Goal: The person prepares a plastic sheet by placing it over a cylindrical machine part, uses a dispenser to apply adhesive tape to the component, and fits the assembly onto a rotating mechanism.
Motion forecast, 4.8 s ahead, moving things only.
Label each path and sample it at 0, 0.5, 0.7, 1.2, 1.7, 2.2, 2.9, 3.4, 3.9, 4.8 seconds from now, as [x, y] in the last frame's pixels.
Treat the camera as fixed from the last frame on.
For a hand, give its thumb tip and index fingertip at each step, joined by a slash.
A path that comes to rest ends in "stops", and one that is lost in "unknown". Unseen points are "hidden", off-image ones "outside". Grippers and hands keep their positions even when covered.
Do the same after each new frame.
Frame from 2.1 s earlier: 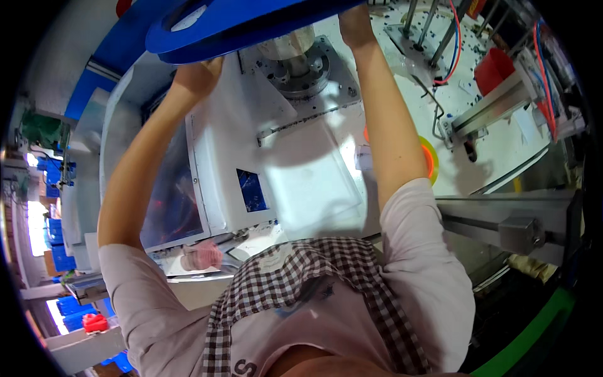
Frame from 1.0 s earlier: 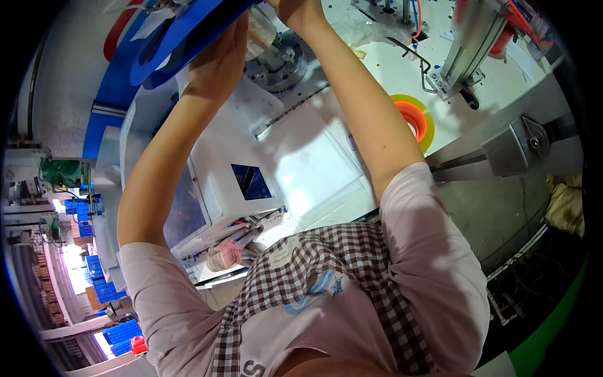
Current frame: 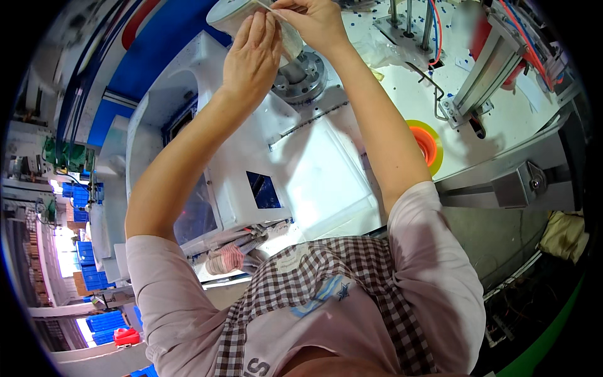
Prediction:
thin white strip: [267, 8] [260, 9] [260, 9] [262, 11] [264, 13] [272, 8] [266, 9] [266, 9] outside hidden
metal cylinder with round cap: [269, 28] [269, 28] [269, 28] [269, 28] [269, 28] [269, 28] [252, 28] [250, 27] [246, 28] [253, 26]
left hand: [269, 53]/[276, 22] [275, 62]/[281, 39] [258, 53]/[267, 25] [261, 71]/[268, 46] [239, 74]/[242, 67] [254, 86]/[254, 75] [248, 35]/[231, 17] [262, 33]/[246, 13] [265, 24]/[243, 8] [258, 25]/[248, 4]
right hand: [278, 9]/[274, 8] [267, 14]/[264, 13] [271, 13]/[267, 12] [264, 26]/[258, 22] [266, 13]/[268, 14] [268, 15]/outside outside outside outside outside

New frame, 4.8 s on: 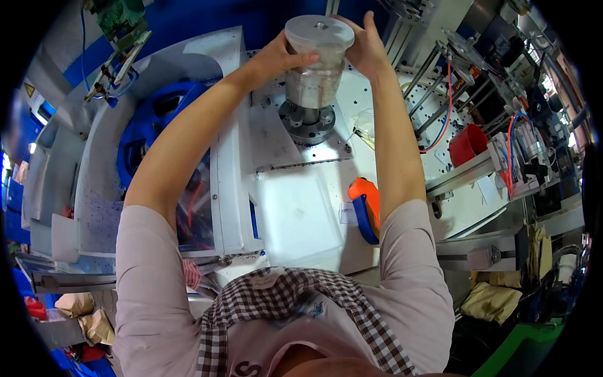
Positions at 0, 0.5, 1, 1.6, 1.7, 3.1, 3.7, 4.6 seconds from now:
metal cylinder with round cap: [316, 61] [313, 63] [326, 63] [326, 65] [324, 65] [292, 156] stops
left hand: [320, 63]/[308, 32] [320, 73]/[300, 34] [319, 55]/[310, 28] [320, 76]/[304, 32] [319, 75]/[302, 33] [307, 73]/[279, 43] [204, 360]/[210, 329] [195, 348]/[194, 320]
right hand: [364, 16]/[332, 20] [362, 28]/[320, 37] [365, 21]/[316, 26] [307, 62]/[325, 29] [308, 62]/[324, 30] [337, 57]/[339, 40] [351, 124]/[356, 122] [391, 128]/[394, 113]

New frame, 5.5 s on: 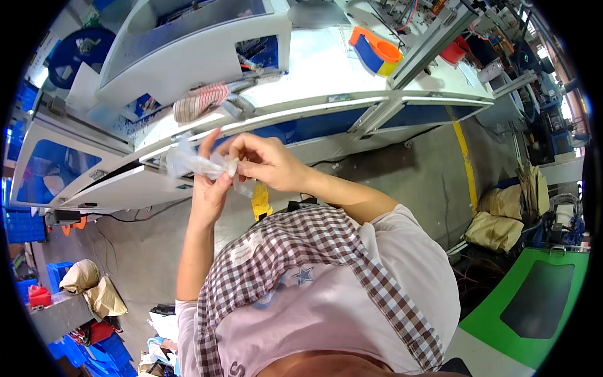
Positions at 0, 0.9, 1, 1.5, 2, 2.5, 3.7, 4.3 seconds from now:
crumpled clear plastic sheet: [203, 164] [210, 256] [213, 251] [162, 273] [109, 261] [107, 322] [80, 313] hidden
left hand: [229, 175]/[221, 135] [212, 246]/[200, 239] [208, 239]/[203, 231] [162, 263]/[161, 246] [126, 286]/[115, 278] [119, 317]/[120, 315] [89, 315]/[89, 314] [106, 328]/[112, 332]
right hand: [235, 170]/[235, 162] [377, 45]/[382, 39] [385, 44]/[391, 40] [178, 281]/[155, 274] [127, 253]/[122, 247] [103, 312]/[103, 314] [64, 261]/[64, 258] [74, 242]/[76, 238]

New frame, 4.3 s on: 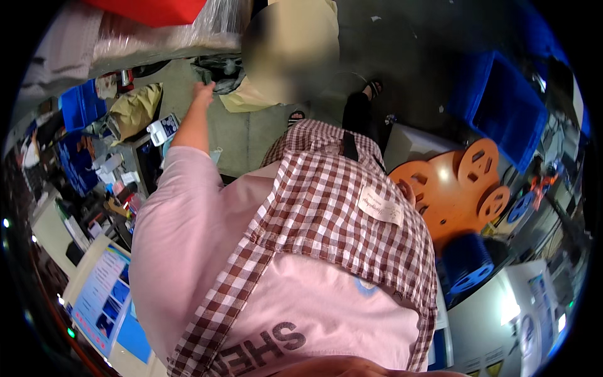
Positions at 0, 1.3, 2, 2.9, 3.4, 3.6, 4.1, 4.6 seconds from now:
left hand: [215, 82]/[206, 84] outside unknown
right hand: [397, 187]/[401, 180] [438, 65]/[437, 65] [485, 38]/[483, 44] [535, 40]/[531, 41] unknown

